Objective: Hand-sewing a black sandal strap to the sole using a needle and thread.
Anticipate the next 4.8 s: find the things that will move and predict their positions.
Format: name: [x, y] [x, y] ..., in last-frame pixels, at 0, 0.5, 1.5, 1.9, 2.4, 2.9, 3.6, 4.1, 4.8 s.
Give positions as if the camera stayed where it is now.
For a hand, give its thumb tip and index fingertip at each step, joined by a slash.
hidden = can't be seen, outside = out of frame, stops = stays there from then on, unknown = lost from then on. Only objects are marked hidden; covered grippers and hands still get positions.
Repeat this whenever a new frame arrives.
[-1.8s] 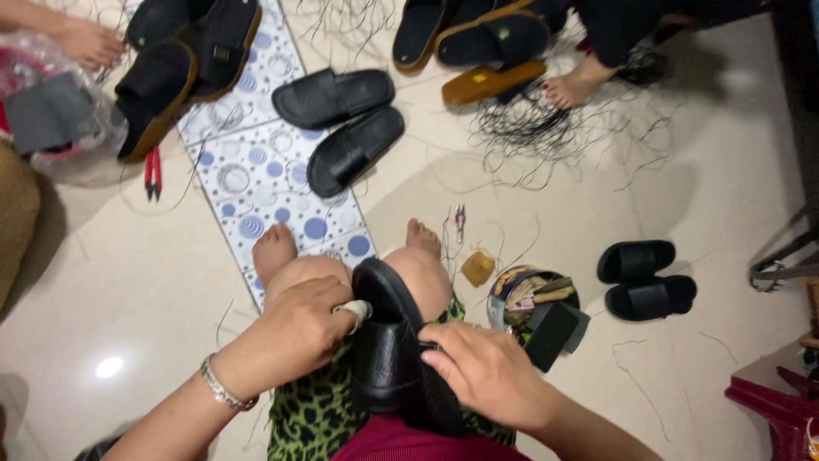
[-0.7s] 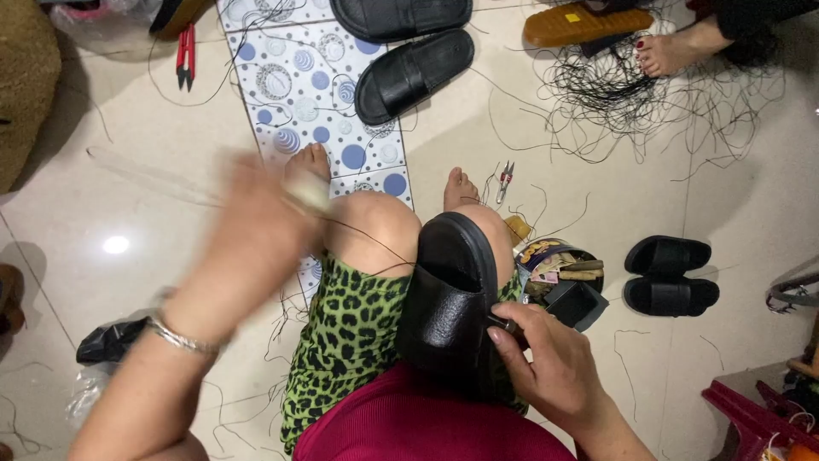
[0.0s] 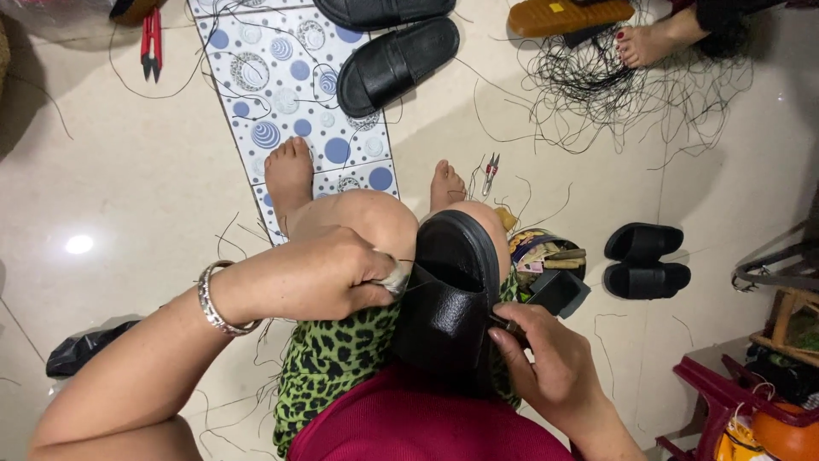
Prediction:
black slide sandal: [448, 302] [457, 307] [450, 319] [440, 304] [453, 309] [438, 303] [425, 295] [417, 279] [438, 313]
wooden-handled sewing awl: [507, 325] [511, 327] [609, 371] [584, 325] [668, 289] [713, 269] hidden hidden hidden
black sewing thread: [412, 266] hidden hidden hidden [378, 251] [338, 247] [337, 229] [333, 230] [336, 239]
left hand: [385, 306]/[358, 303] [441, 275]/[439, 269] [435, 284]/[427, 282] [411, 260]/[380, 268] [381, 274]/[383, 258] [357, 338]/[373, 342] [101, 50]/[160, 60] [127, 174]/[118, 164] [327, 291]/[389, 274]
right hand: [495, 337]/[501, 310] [501, 338]/[506, 308] [592, 377]/[573, 330] [564, 345]/[549, 314] [507, 304]/[489, 279] [744, 249]/[735, 233] [547, 280]/[534, 325] [643, 338]/[679, 325] [481, 315]/[467, 308]

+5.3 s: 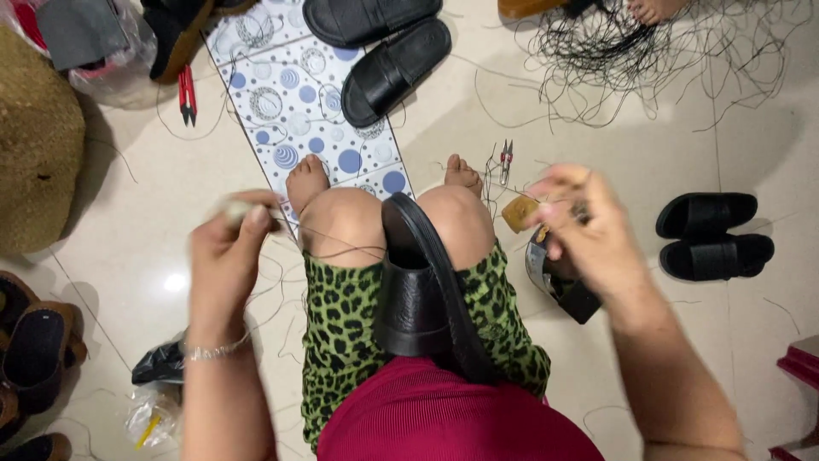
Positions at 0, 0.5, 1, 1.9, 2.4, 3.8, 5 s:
black slide sandal: [425, 289] [442, 283] [432, 271] [443, 276] [444, 273] [431, 276] [429, 311]
wooden-handled sewing awl: [578, 213] [507, 289] hidden hidden hidden hidden hidden
black sewing thread: [343, 243] [349, 234] [349, 234] [336, 208] [306, 210] [368, 224] [610, 218]
left hand: [261, 206]/[284, 213] [444, 360]/[442, 270] [455, 331]/[452, 276] [434, 248]/[422, 242] [384, 302]/[375, 298] [332, 205]/[330, 180] [401, 250]/[397, 245]
right hand: [546, 205]/[543, 194] [506, 309]/[465, 283] [459, 302]/[461, 278] [489, 303]/[490, 275] [492, 306]/[497, 283] [556, 233]/[554, 229] [723, 218]/[729, 209]

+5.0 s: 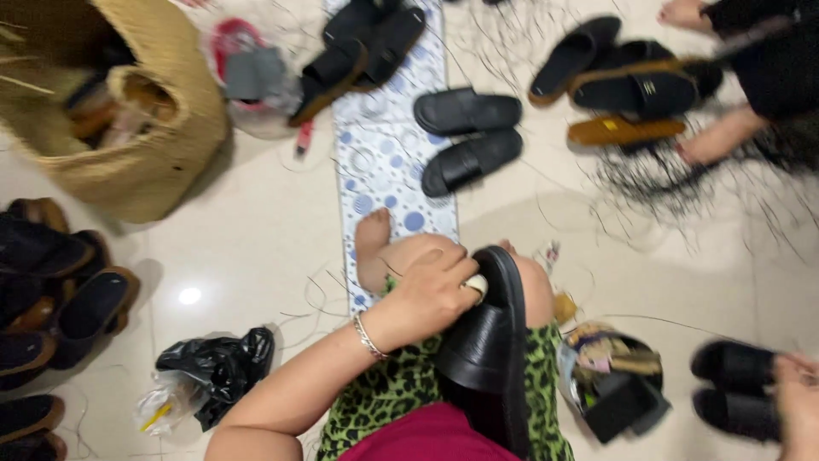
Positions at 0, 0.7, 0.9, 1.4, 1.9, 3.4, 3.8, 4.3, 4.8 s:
black slide sandal: [489, 352] [469, 315] [480, 325] [481, 340] [482, 329] [485, 308] [485, 325] [485, 340] [484, 327]
wooden-handled sewing awl: hidden hidden hidden [663, 326] [552, 343] hidden [533, 347] [578, 375] [623, 402]
black sewing thread: [653, 320] [382, 250] [447, 272] [424, 279] hidden hidden hidden hidden hidden
left hand: [474, 293]/[472, 287] [456, 310]/[466, 264] [450, 283]/[411, 272] [319, 279]/[335, 274] [466, 284]/[465, 263] [453, 322]/[447, 316] [462, 305]/[467, 298] [467, 325]/[473, 321] [466, 307]/[500, 275]
right hand: [763, 356]/[769, 348] [513, 357]/[508, 341] [552, 363]/[536, 366] [627, 319]/[641, 286] [546, 360]/[515, 326] [511, 343]/[523, 333] [518, 360]/[531, 328] [581, 429]/[539, 364] [657, 434]/[626, 403]

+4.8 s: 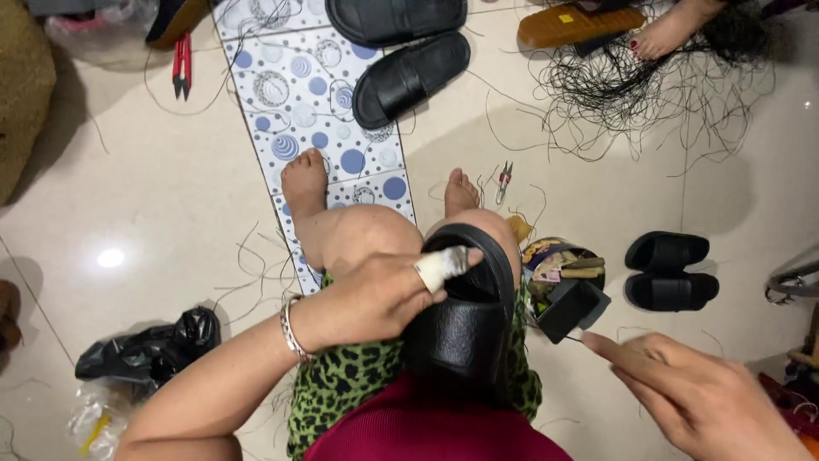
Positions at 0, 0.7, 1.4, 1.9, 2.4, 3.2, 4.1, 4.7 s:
black slide sandal: [461, 320] [477, 327] [458, 306] [496, 329] [439, 309] [469, 303] [462, 310] [469, 311]
wooden-handled sewing awl: [601, 348] [563, 338] [556, 336] [551, 335] [547, 328] [538, 315] [509, 322] [596, 366]
black sewing thread: hidden [418, 284] [392, 265] [390, 260] [386, 255] [373, 252] [348, 241] [378, 211]
left hand: [435, 294]/[472, 256] [374, 277]/[366, 247] [373, 316]/[368, 303] [415, 227]/[431, 234] [185, 121]/[211, 126] [476, 347]/[487, 281] [448, 290]/[461, 283] [421, 267]/[451, 229]
right hand: [636, 377]/[604, 349] [531, 346]/[525, 326] [659, 220]/[673, 205] [528, 321]/[529, 321] [567, 269]/[560, 313] [543, 340]/[497, 296] [497, 332]/[504, 301] [605, 373]/[590, 345]

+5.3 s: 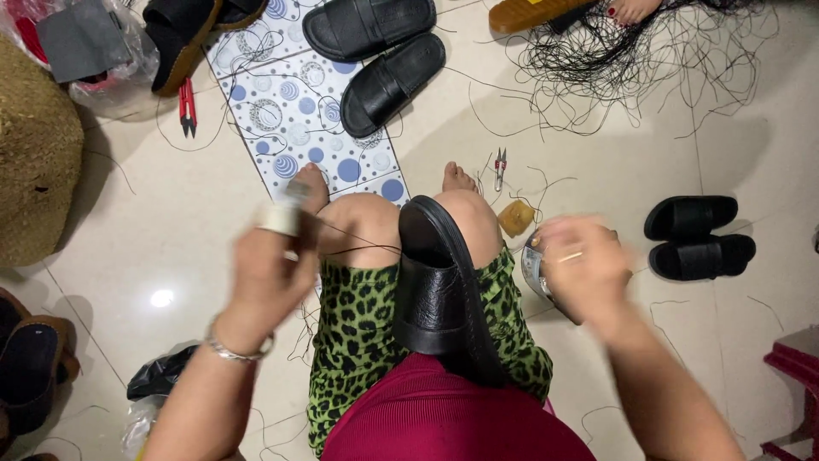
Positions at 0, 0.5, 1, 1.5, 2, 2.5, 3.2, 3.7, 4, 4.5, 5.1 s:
black slide sandal: [440, 289] [438, 287] [427, 288] [432, 292] [432, 295] [435, 302] [465, 314] [457, 335] stops
wooden-handled sewing awl: hidden hidden [531, 312] [621, 217] [512, 283] [505, 283] [537, 289] [571, 296] [566, 291] [579, 325] [562, 305]
black sewing thread: [363, 243] [357, 244] [386, 244] [353, 254] hidden hidden [351, 220] stops
left hand: [311, 226]/[299, 194] [388, 292]/[381, 275] [402, 272]/[377, 263] [242, 267]/[258, 245] [419, 250]/[424, 215] [439, 262]/[434, 245] [456, 321]/[478, 216] [450, 243]/[454, 199] [424, 232]/[458, 209] [436, 344]/[410, 192] [455, 307]/[476, 215]
right hand: [561, 234]/[567, 228] [679, 206]/[696, 184] [500, 319]/[493, 327] [592, 217]/[601, 173] [514, 309]/[472, 278] [510, 309]/[477, 278] [484, 302]/[484, 255] [468, 302]/[464, 276] [443, 261]/[433, 267] [419, 283]/[433, 311] [446, 270]/[469, 306]

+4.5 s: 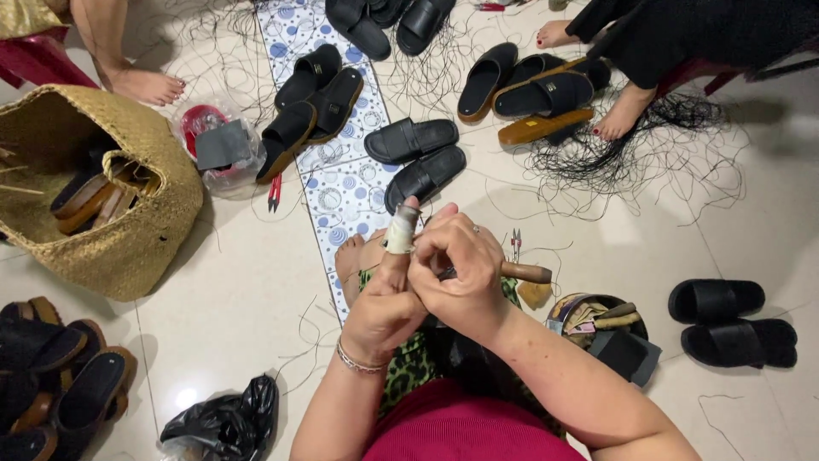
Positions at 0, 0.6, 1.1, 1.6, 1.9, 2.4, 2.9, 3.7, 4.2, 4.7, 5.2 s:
black slide sandal: [454, 339] [454, 339] [447, 308] [450, 319] [450, 316] [453, 322] [449, 326] [444, 332] [435, 302] [439, 315] [446, 321]
wooden-handled sewing awl: [520, 271] [518, 277] [494, 273] [478, 292] [476, 293] [497, 302] [517, 311] [517, 299] [518, 290] [505, 286] [494, 282]
black sewing thread: [376, 262] [376, 262] [364, 261] [352, 259] [357, 253] [367, 275] [400, 286] [378, 291] [374, 272] stops
left hand: [429, 312]/[414, 201] [446, 295]/[458, 222] [413, 244]/[400, 238] [407, 279]/[405, 272] [411, 285]/[418, 281] [429, 294]/[441, 258] [412, 264]/[398, 237] [385, 324]/[389, 333] [325, 124]/[351, 125] [315, 242]/[308, 243] [439, 307]/[431, 283]
right hand: [415, 249]/[421, 256] [437, 258]/[452, 279] [468, 258]/[461, 250] [474, 300]/[473, 280] [471, 301]/[470, 280] [474, 301]/[464, 282] [505, 315]/[499, 325] [702, 245]/[696, 219] [490, 283]/[485, 305] [534, 256]/[525, 231] [506, 303]/[461, 273]

